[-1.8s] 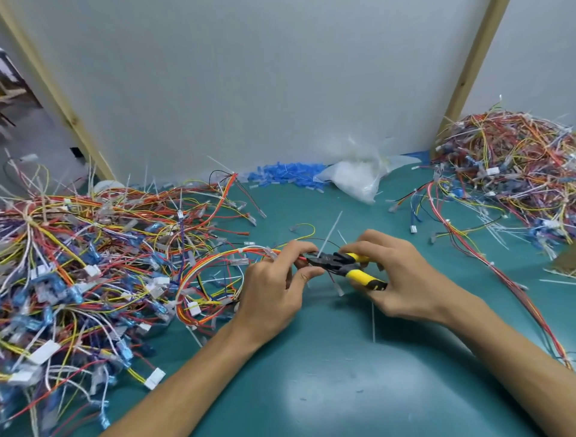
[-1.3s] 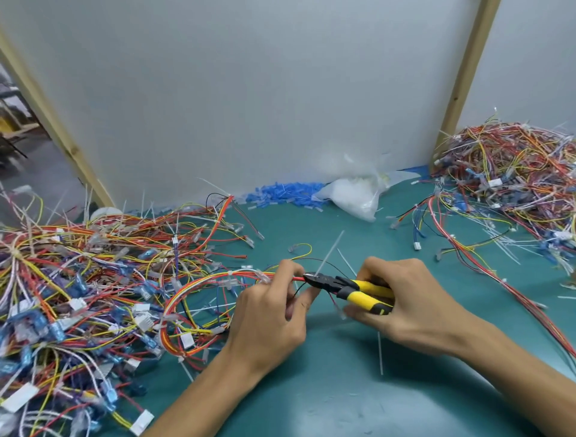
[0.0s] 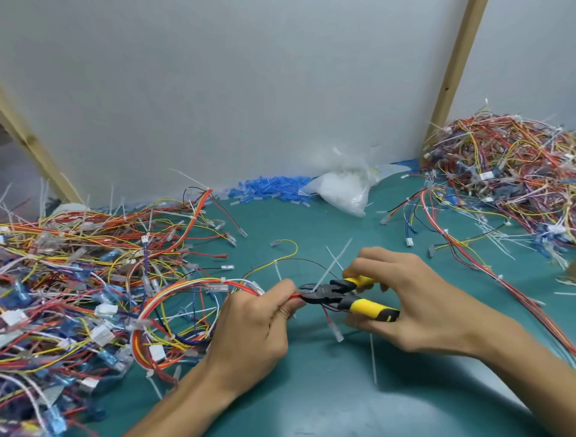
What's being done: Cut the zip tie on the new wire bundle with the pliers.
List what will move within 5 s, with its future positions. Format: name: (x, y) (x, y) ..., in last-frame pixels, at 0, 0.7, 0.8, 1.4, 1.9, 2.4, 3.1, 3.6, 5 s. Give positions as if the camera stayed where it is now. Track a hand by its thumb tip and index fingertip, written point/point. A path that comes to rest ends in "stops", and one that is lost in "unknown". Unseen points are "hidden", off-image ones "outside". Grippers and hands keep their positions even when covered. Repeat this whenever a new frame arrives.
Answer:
left hand: (295, 292)/(282, 307) (288, 296)/(280, 311) (290, 293)/(282, 309) (286, 294)/(278, 316) (287, 292)/(284, 312) (287, 291)/(284, 314) (290, 298)/(284, 318) (294, 300)/(290, 319) (291, 298)/(293, 316)
right hand: (346, 317)/(348, 292) (344, 315)/(375, 317) (343, 315)/(359, 311) (348, 309)/(361, 308) (339, 309)/(339, 285) (343, 309)/(348, 310) (358, 311)/(351, 311) (349, 314)/(342, 304) (347, 317)/(345, 305)

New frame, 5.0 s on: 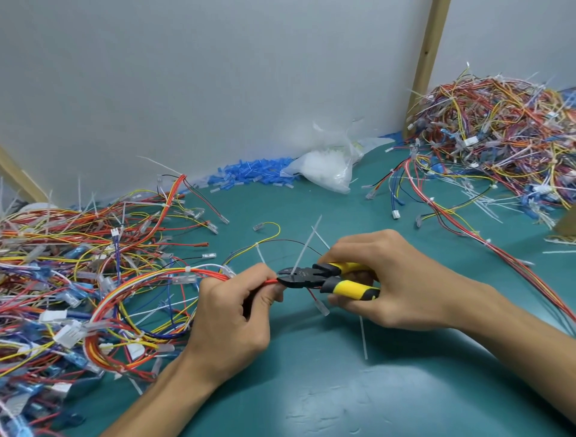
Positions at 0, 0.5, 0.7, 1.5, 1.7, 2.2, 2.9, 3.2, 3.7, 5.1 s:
yellow-handled cutting pliers: (328, 278) (328, 276) (327, 275) (332, 271) (334, 271) (338, 271) (336, 268) (330, 277) (328, 279) (358, 230)
left hand: (273, 280)/(276, 298) (271, 276)/(272, 297) (271, 275)/(272, 296) (271, 274)/(272, 295) (271, 276)/(271, 296) (269, 275)/(269, 297) (268, 268)/(271, 296) (276, 276)/(276, 297) (270, 276)/(274, 293) (276, 272)/(275, 293)
right hand: (334, 294)/(331, 282) (335, 288)/(338, 281) (334, 288)/(330, 277) (343, 280)/(331, 273) (348, 282)/(329, 272) (345, 278)/(337, 278) (349, 280)/(333, 278) (344, 288)/(324, 277) (344, 289)/(332, 285) (347, 253)/(333, 238)

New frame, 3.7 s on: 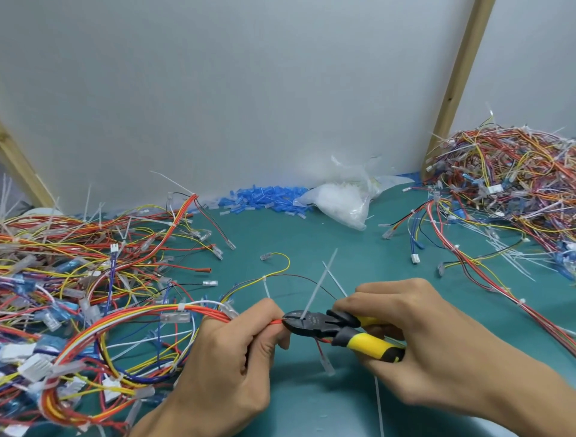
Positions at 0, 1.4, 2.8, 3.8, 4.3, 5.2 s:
yellow-handled cutting pliers: (342, 329) (382, 276) (430, 236) (479, 229) (512, 225) (350, 306)
multicolored wire bundle with connectors: (151, 310) (149, 307) (294, 227) (334, 242) (356, 251) (350, 261)
left hand: (278, 318)/(279, 340) (285, 315)/(281, 340) (248, 322)/(254, 271) unknown
right hand: (361, 343)/(347, 337) (367, 301)/(352, 282) (391, 253)/(401, 260) unknown

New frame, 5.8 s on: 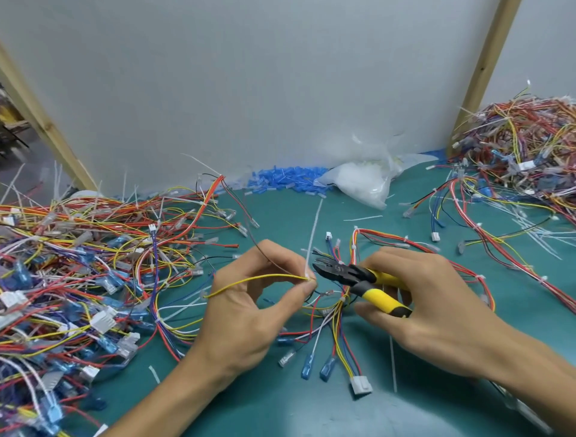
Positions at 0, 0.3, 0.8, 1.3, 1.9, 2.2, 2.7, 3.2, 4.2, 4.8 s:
yellow-handled cutting pliers: (362, 281) (356, 292) (364, 283) (359, 290) (355, 289) (354, 289) (355, 290) (355, 294) (361, 293) (362, 299)
multicolored wire bundle with connectors: (383, 236) (379, 236) (382, 237) (382, 237) (382, 238) (384, 238) (380, 242) (378, 243) (374, 246) (367, 245)
left hand: (311, 283)/(301, 273) (317, 291)/(300, 266) (298, 269)/(274, 315) (312, 280)/(304, 291) (304, 280)/(309, 296) (302, 283)/(310, 300) (295, 277)/(299, 293) (299, 284)/(304, 299) (309, 287)/(310, 313) (312, 298)/(317, 320)
right hand: (359, 307)/(368, 297) (353, 321)/(370, 313) (366, 307)/(393, 310) (364, 309)/(400, 312) (357, 305)/(373, 304) (358, 305)/(363, 295) (342, 324)/(364, 311) (346, 317)/(365, 304) (370, 300)/(363, 292) (372, 312)/(359, 284)

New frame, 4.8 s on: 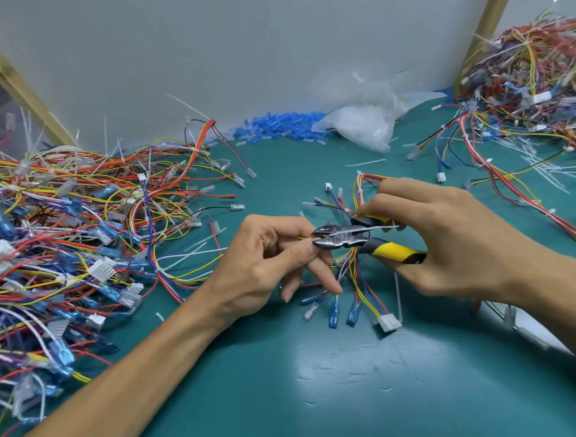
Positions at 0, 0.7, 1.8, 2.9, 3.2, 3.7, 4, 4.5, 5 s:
multicolored wire bundle with connectors: (376, 179) (387, 181) stops
left hand: (319, 238)/(324, 259) (317, 231)/(325, 248) (310, 224)/(312, 250) (313, 229)/(308, 255) stops
right hand: (380, 248)/(366, 223) (380, 243)/(385, 246) (372, 233)/(385, 235) (371, 246)/(384, 245) (377, 245)/(397, 247) (371, 242)/(364, 235) (376, 240)/(378, 247) (378, 245)/(383, 242) (358, 246)/(342, 215)

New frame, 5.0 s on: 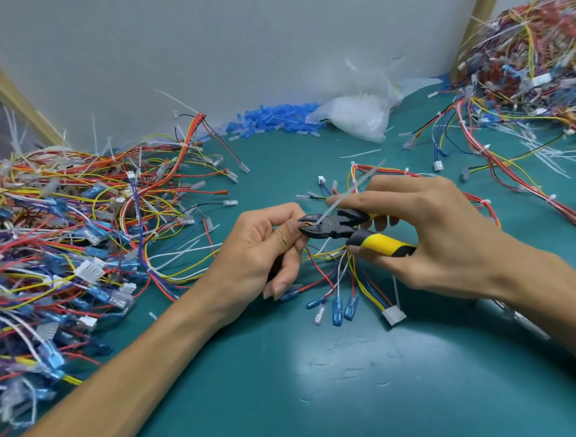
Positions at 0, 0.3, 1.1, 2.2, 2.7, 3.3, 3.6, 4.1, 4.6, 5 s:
yellow-handled cutting pliers: (356, 229) (362, 231) (358, 218) (363, 229) (366, 231) (375, 221) (367, 222) (468, 138) (471, 131) (461, 126)
multicolored wire bundle with connectors: (381, 170) (377, 172) (376, 167) (379, 170) (379, 172) (377, 168) (381, 166) (419, 173) (370, 219) (328, 213)
left hand: (304, 219)/(299, 247) (303, 220)/(299, 249) (299, 214)/(297, 242) (305, 222)/(299, 247) (307, 223)/(300, 249) (296, 209)/(316, 229) (253, 183)/(268, 161) (295, 218)/(294, 187) (339, 248)/(359, 214) (332, 236)/(338, 240)
right hand: (352, 239)/(335, 208) (363, 243)/(353, 237) (348, 225)/(352, 215) (349, 237)/(396, 248) (370, 243)/(401, 250) (384, 235)/(343, 208) (385, 222)/(373, 213) (415, 144)/(432, 167) (425, 140)/(414, 140) (424, 146)/(378, 133)

